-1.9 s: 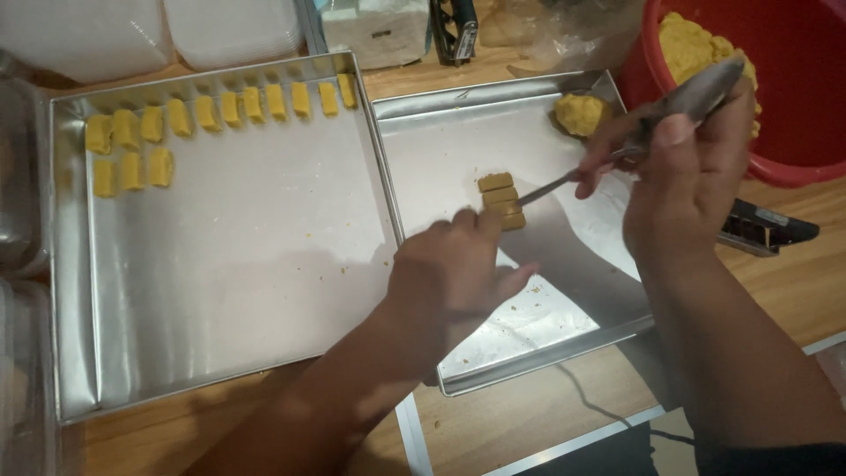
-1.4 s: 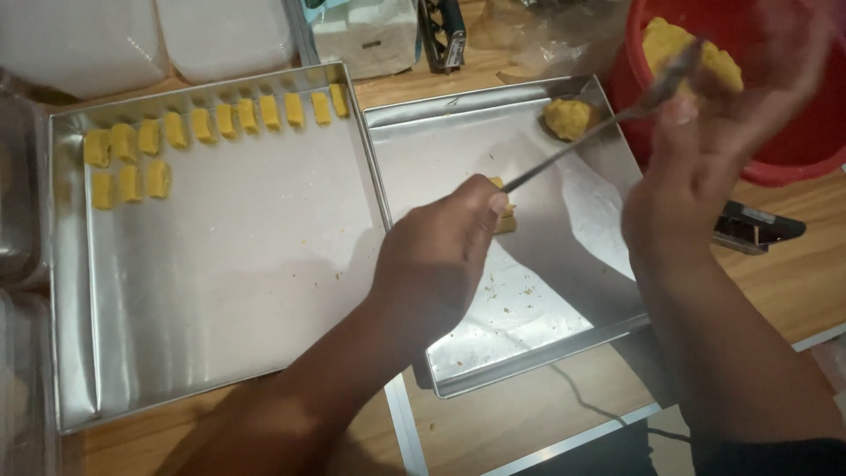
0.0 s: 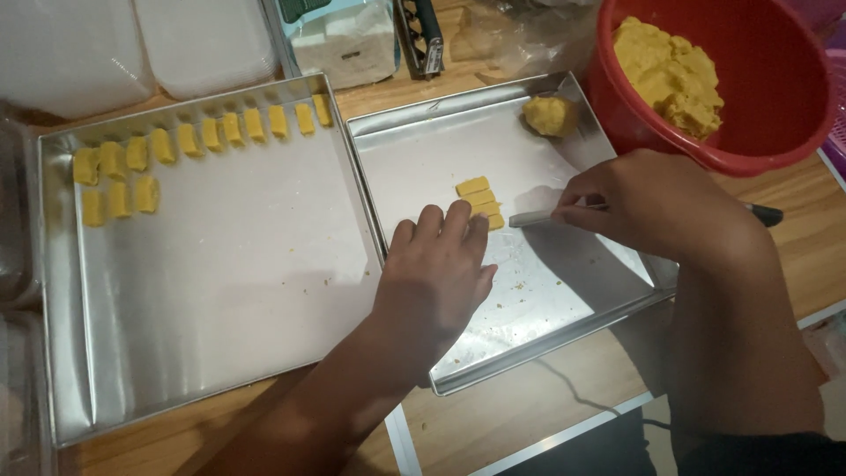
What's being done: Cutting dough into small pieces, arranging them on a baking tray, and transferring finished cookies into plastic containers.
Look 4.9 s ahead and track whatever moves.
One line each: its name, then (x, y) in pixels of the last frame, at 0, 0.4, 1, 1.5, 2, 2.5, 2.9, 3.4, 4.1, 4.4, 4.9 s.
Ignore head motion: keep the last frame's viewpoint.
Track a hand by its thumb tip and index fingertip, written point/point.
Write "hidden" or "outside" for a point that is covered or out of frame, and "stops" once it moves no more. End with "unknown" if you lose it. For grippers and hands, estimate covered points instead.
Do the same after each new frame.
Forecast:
metal spoon: (588, 212) (585, 213) (565, 219) (541, 222) (541, 218) (554, 220) (570, 217) (578, 214) (577, 213) (573, 211) hidden
small yellow dough piece: (493, 222) (493, 222) (493, 222) (493, 222) (493, 222) (493, 222) (493, 222) (483, 224) (483, 225) (477, 228) (368, 142)
left hand: (489, 267)/(475, 223) (490, 267)/(475, 227) (492, 269)/(477, 223) (490, 268)/(477, 227) (490, 267)/(469, 228) (489, 266)/(456, 247) (479, 265)/(451, 243) (478, 264)/(449, 252) (484, 260)/(465, 222) (483, 246)/(478, 207) (355, 151)/(356, 151)
right hand: (563, 217)/(562, 210) (555, 219)/(558, 220) (535, 231)/(517, 194) (524, 245)/(505, 216) (530, 235)/(521, 217) (531, 237)/(531, 235) (524, 235)/(517, 232) (516, 234)/(488, 222) (515, 233)/(485, 223) (512, 241)/(477, 223) (531, 197)/(508, 168)

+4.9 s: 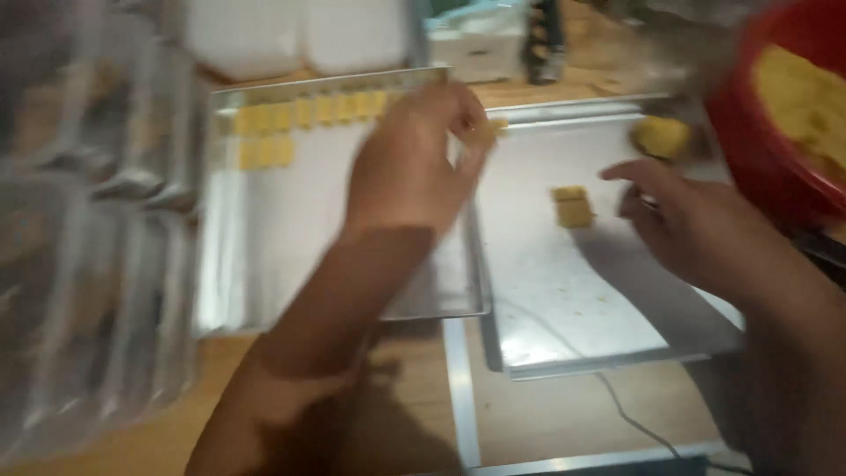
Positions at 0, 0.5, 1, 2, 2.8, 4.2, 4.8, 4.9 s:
small yellow dough piece: (486, 131) (290, 92) (298, 111) (312, 142) (314, 146) (315, 137) stops
left hand: (477, 135)/(479, 136) (285, 106)/(282, 104) (316, 138)/(297, 138) (268, 146)/(303, 146) (294, 125)/(289, 140) (315, 151)/(292, 150) (314, 151)/(291, 154) (324, 143)/(290, 151)
right hand: (628, 210)/(609, 179) (619, 207)/(611, 170) (606, 223)/(603, 190) (605, 225)/(603, 197) stops

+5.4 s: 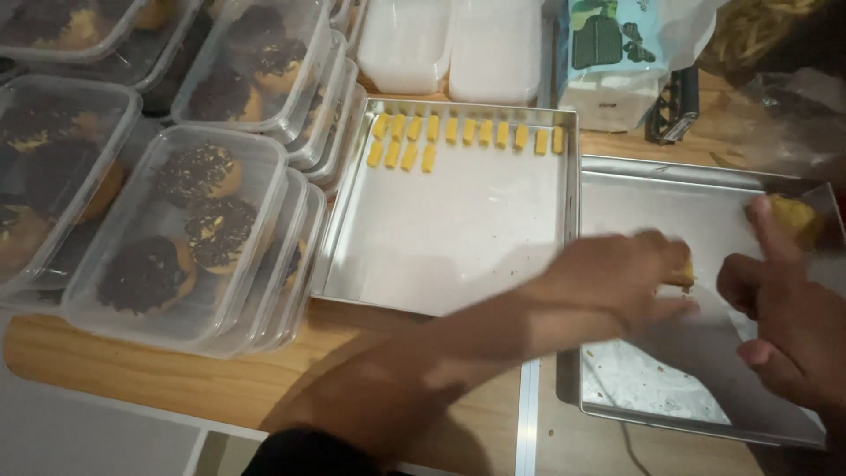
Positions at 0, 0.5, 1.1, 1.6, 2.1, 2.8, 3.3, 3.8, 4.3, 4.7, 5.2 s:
metal spoon: hidden (712, 279) (769, 257) (843, 318) (838, 326) (816, 313) (808, 311) (802, 309) (790, 297) (750, 300) (737, 275)
small yellow dough piece: (682, 279) (682, 279) (682, 279) (682, 279) (682, 279) (682, 279) (682, 279) (671, 271) (667, 265) (665, 272) (501, 100)
left hand: (695, 304)/(676, 284) (702, 296)/(716, 293) (649, 288)/(679, 264) (642, 314)/(629, 278) (646, 316)/(632, 275) (647, 317)/(625, 280) (655, 316)/(629, 280) (652, 315)/(628, 281) (664, 290)/(665, 232) (666, 270)/(682, 274) (480, 109)/(497, 104)
right hand: (749, 346)/(767, 204) (701, 332)/(719, 290) (774, 269)/(760, 246) (741, 302)/(731, 284) (731, 291)/(726, 293) (729, 296)/(715, 285) (725, 301)/(705, 268) (721, 293)/(687, 273) (716, 291)/(678, 260) (708, 304)/(676, 274) (715, 287)/(701, 236)

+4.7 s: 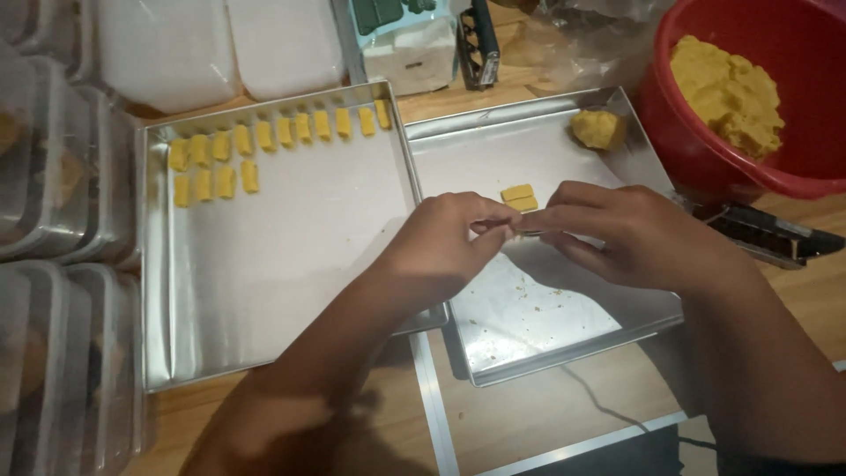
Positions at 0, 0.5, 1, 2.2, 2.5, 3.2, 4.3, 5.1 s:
metal spoon: (582, 230) (572, 204) (569, 207) (565, 210) stops
small yellow dough piece: (510, 226) (284, 99) hidden (276, 174) hidden hidden (275, 171) (271, 174)
left hand: (507, 227)/(524, 223) (261, 117)/(282, 104) (224, 174)/(227, 170) (254, 182)/(289, 171) (240, 202)/(276, 209) (259, 181)/(280, 185) (232, 175)/(261, 176) (225, 179)/(246, 192)
right hand: (553, 244)/(516, 227) (559, 222)/(534, 178) (559, 227)/(534, 173) (555, 228)/(529, 186) (554, 227)/(528, 188) (552, 230)/(525, 196) stops

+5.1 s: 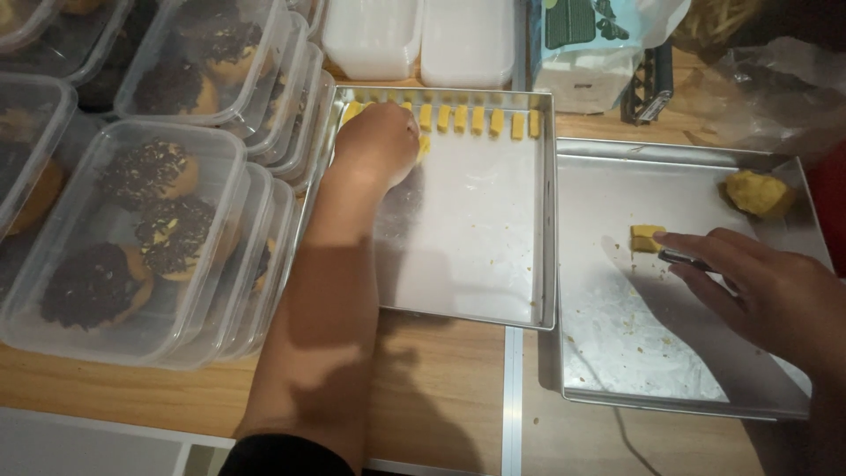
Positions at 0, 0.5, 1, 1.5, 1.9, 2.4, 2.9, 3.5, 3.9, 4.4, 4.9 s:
metal spoon: (699, 263) (699, 264) (700, 264) (698, 263) (697, 263) (697, 264) (697, 265) (698, 263) (698, 263) (740, 249) (784, 274)
left hand: (384, 142)/(398, 157) (388, 155)/(398, 147) (413, 145)/(422, 137) (419, 138)/(411, 148) (420, 137)/(399, 147) (430, 150)/(423, 155) (416, 151)/(419, 154) (396, 158)/(435, 139) (411, 153)/(437, 146) (526, 153)/(524, 124) (675, 274)/(652, 248)
right hand: (683, 277)/(664, 238) (681, 274)/(666, 242) (682, 272)/(664, 242) (683, 275)/(663, 244) (680, 272)/(661, 242) (679, 271)/(661, 240) (678, 274)/(659, 247) (681, 271)/(664, 243) (680, 273)/(663, 241) (717, 261)/(720, 237) (719, 287)/(713, 270)

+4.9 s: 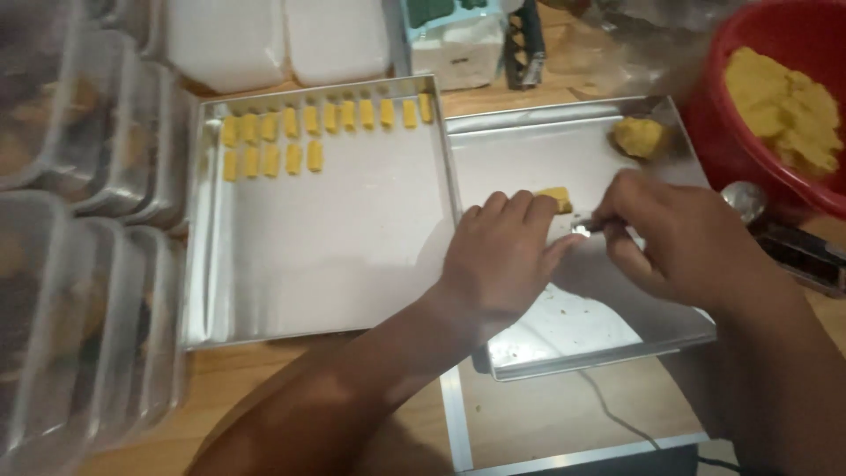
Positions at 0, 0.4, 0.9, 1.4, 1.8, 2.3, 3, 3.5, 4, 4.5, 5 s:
metal spoon: (668, 217) (645, 202) (608, 148) (650, 150) (665, 200) (658, 170) (685, 157) (643, 163) (630, 171) stops
left hand: (575, 238)/(552, 215) (573, 232)/(576, 271) (512, 174)/(560, 202) (580, 229)/(620, 247) (604, 291)/(619, 290) (543, 276)/(558, 268) (572, 284)/(542, 223) (571, 284)/(535, 229) (570, 286)/(539, 229) (570, 284)/(537, 229) (570, 286)/(531, 229)
right hand: (618, 240)/(609, 225) (597, 227)/(607, 202) (640, 200)/(649, 214) (649, 215)/(636, 210) (689, 154)/(667, 168) (697, 137)/(658, 153) (696, 147)/(722, 115) (663, 154)/(667, 135) (655, 156)/(657, 142) (647, 160)/(653, 143) (650, 162)/(659, 144)

